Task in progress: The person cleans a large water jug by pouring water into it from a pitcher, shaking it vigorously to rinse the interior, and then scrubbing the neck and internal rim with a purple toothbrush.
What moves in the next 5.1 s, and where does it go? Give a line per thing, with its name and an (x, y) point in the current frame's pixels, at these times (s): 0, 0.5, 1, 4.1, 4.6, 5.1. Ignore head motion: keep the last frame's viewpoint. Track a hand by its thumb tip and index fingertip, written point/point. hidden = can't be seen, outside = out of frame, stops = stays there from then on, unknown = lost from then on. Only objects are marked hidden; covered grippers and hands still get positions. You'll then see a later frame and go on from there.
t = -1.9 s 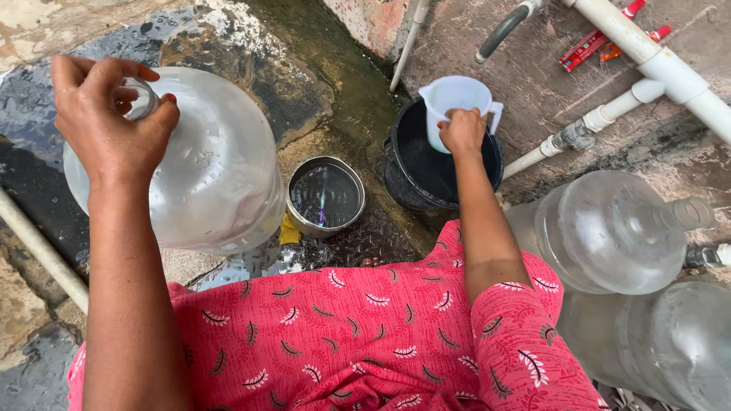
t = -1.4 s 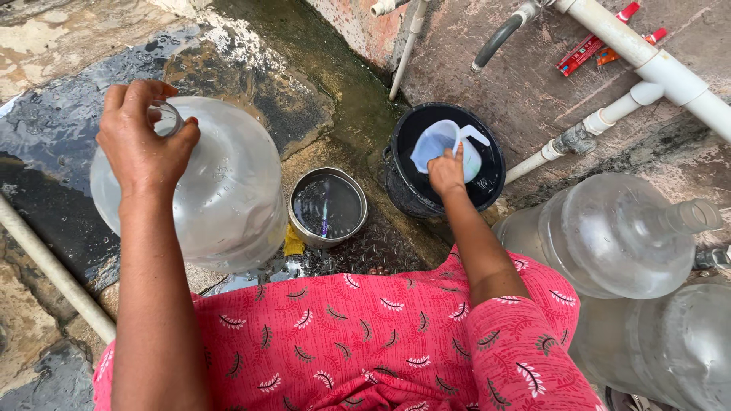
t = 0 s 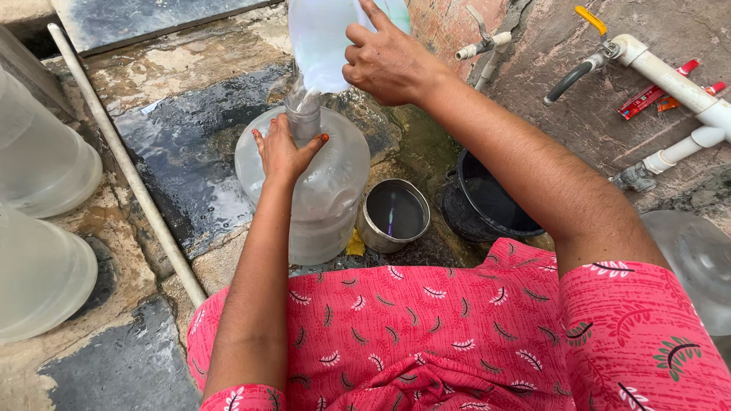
clear large water jug: (306, 183) (305, 172) (305, 172) (312, 75) (351, 66) outside
pale blue plastic pitcher: (337, 34) (354, 43) (341, 40) (503, 137) stops
left hand: (326, 140)/(291, 120) (293, 140)/(251, 126) (280, 140)/(257, 125) unknown
right hand: (363, 72)/(371, 72) (378, 82)/(381, 79) (358, 81)/(361, 81) (331, 126)/(335, 117) (303, 141)/(307, 130) (328, 53)/(320, 53)

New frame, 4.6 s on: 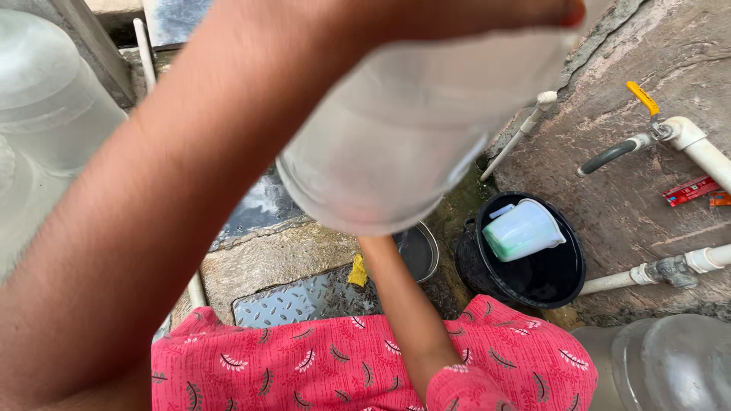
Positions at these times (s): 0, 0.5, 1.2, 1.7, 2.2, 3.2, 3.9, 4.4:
clear large water jug: (400, 114) (428, 32) (430, 5) (449, 7) outside (385, 46) (396, 61) (328, 33)
right hand: (339, 174)/(345, 163) (380, 96)/(372, 93) (370, 95)/(394, 87) (402, 90)/(415, 88) (348, 132)/(361, 128) (329, 144)/(349, 127) (364, 118)/(374, 111) (338, 128)/(348, 124)

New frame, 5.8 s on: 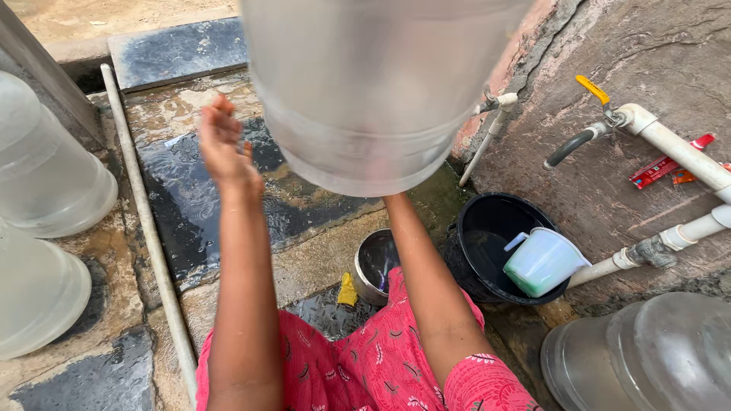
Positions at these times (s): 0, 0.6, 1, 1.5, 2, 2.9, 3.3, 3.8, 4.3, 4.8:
clear large water jug: (371, 74) (378, 65) (287, 81) (343, 78) (241, 85) (396, 78) (233, 88) (406, 69) (348, 80) (277, 87)
left hand: (206, 114)/(226, 102) (189, 104)/(217, 47) (150, 106)/(172, 81) (217, 107)/(231, 87) (133, 123)/(152, 89) (181, 103)/(198, 87) (110, 125)/(126, 84) (187, 103)/(206, 55) (201, 110)/(217, 59) (149, 114)/(159, 75)
right hand: (354, 136)/(364, 117) (357, 147)/(378, 119) (332, 161)/(349, 128) (329, 163)/(346, 133) (324, 166)/(342, 136) (324, 159)/(340, 134) (313, 169)/(330, 142) (338, 144)/(353, 122) (339, 149)/(354, 128) (317, 168)/(330, 143)

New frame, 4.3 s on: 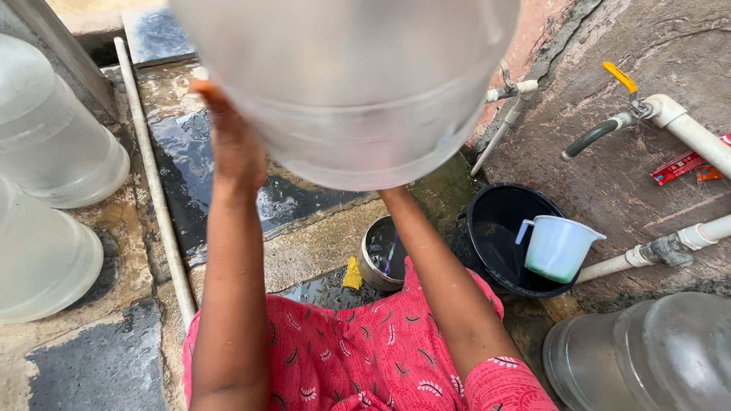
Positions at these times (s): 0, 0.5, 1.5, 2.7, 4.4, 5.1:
clear large water jug: (354, 69) (282, 76) (245, 86) (320, 64) (349, 60) (211, 100)
left hand: (203, 98)/(219, 46) (150, 103)/(160, 62) (136, 112)/(161, 77) (285, 141)/(320, 130) (163, 115)/(160, 38) (173, 107)/(169, 70)
right hand: (345, 140)/(360, 119) (322, 160)/(335, 134) unknown

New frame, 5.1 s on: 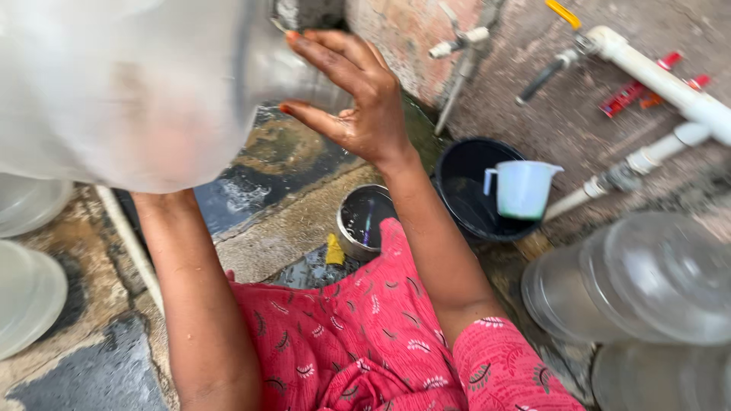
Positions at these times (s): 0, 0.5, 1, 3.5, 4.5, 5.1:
clear large water jug: (137, 86) (427, 245) outside hidden hidden hidden
whitish water jug with blue US lettering: hidden hidden hidden outside (237, 196) (244, 173)

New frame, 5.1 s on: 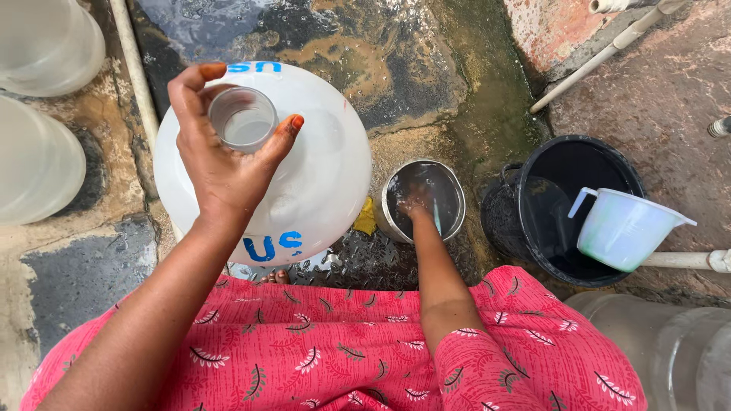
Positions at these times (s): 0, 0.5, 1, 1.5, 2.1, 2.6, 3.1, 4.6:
whitish water jug with blue US lettering: (265, 166) (286, 164) (319, 186) (322, 191) (319, 179) (309, 194) (307, 200) (313, 199)
handful of gray gravel: hidden hidden (418, 195) (423, 196) (439, 186) (480, 160) (434, 107) (392, 126)
left hand: (298, 120)/(225, 77) (325, 117)/(277, 84) (384, 169)/(355, 127) (383, 175)/(356, 128) (385, 158)/(361, 111) (388, 167)/(363, 115) (387, 170)/(365, 116) (394, 175)/(370, 117)
right hand: (398, 204)/(409, 189) (390, 212)/(397, 202) (423, 174)/(415, 173) (437, 175)/(429, 173) (456, 171)/(451, 167) (507, 145)/(505, 136) (470, 80)/(456, 68) (417, 109)/(381, 95)

